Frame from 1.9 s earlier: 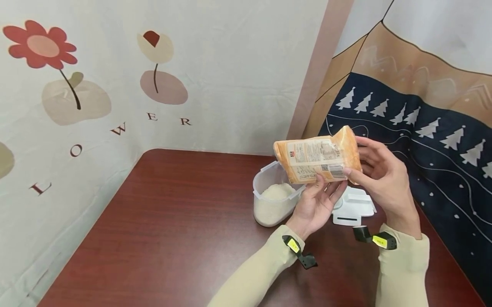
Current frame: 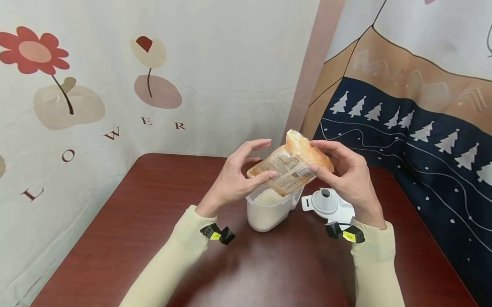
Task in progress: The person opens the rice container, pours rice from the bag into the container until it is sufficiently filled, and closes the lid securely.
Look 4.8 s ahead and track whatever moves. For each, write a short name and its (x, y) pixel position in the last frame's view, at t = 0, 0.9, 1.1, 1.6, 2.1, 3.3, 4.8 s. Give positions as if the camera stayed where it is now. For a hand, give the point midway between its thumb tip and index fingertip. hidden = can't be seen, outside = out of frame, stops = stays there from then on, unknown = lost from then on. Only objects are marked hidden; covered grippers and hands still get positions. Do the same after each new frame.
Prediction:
orange rice bag: (290, 165) (286, 163) (282, 158) (274, 152) (273, 152) (280, 155) (269, 132)
left hand: (267, 159) (264, 166) (261, 163) (256, 159) (254, 159) (248, 162) (251, 151)
right hand: (307, 156) (303, 148) (304, 142) (288, 148) (290, 147) (302, 147) (285, 151)

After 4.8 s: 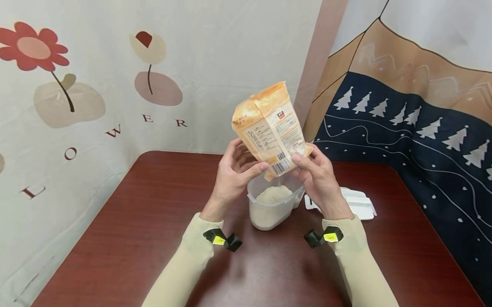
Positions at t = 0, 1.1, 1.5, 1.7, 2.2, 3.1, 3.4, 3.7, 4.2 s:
orange rice bag: (271, 130) (230, 125) (218, 132) (211, 138) (204, 157) (203, 188) (204, 194) stops
left hand: (253, 149) (217, 137) (203, 141) (196, 145) (188, 162) (187, 188) (188, 194) (185, 194) (178, 181)
right hand: (288, 149) (291, 159) (291, 169) (290, 173) (289, 177) stops

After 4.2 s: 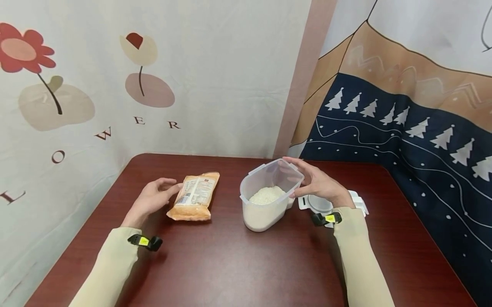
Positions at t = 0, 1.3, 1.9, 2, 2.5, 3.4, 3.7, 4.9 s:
left hand: (172, 183) (242, 190) (252, 196) stops
right hand: (281, 177) (280, 177) (281, 177) (281, 177) (285, 177) (320, 181) (330, 193) (337, 201)

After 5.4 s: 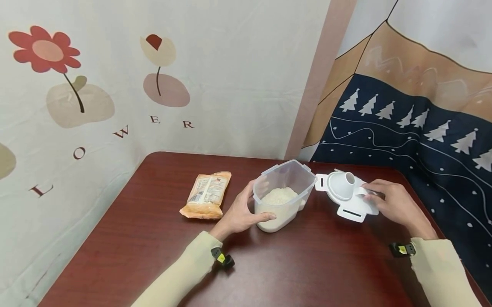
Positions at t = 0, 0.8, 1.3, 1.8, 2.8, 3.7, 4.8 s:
white lid with spout: (347, 194) (337, 171) (313, 172) (299, 179) (280, 182) stops
right hand: (360, 193) (350, 171) (329, 168) (315, 168) (287, 169) stops

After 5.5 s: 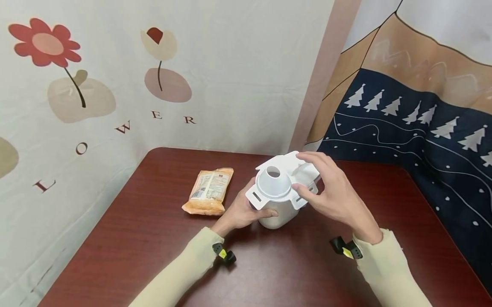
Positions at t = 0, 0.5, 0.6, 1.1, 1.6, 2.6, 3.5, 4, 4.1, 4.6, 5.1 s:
white lid with spout: (282, 180) (282, 179) (282, 179) (285, 179) (288, 179) (289, 178) stops
right hand: (290, 172) (286, 184) (286, 185) (291, 183) (297, 183) (293, 192) (299, 190) (299, 190) (299, 190) (298, 191) (289, 192)

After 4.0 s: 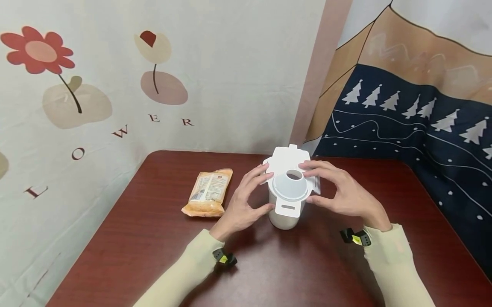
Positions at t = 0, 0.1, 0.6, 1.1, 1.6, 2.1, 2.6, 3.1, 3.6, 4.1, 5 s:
left hand: (268, 191) (267, 191) (268, 191) (268, 191) (268, 191) (268, 193) (271, 195) (270, 194) (271, 194) (267, 193) (274, 200)
right hand: (298, 189) (297, 189) (297, 190) (287, 191) (286, 192) (286, 192) (286, 193) (285, 192) (286, 192) (294, 184) (291, 184)

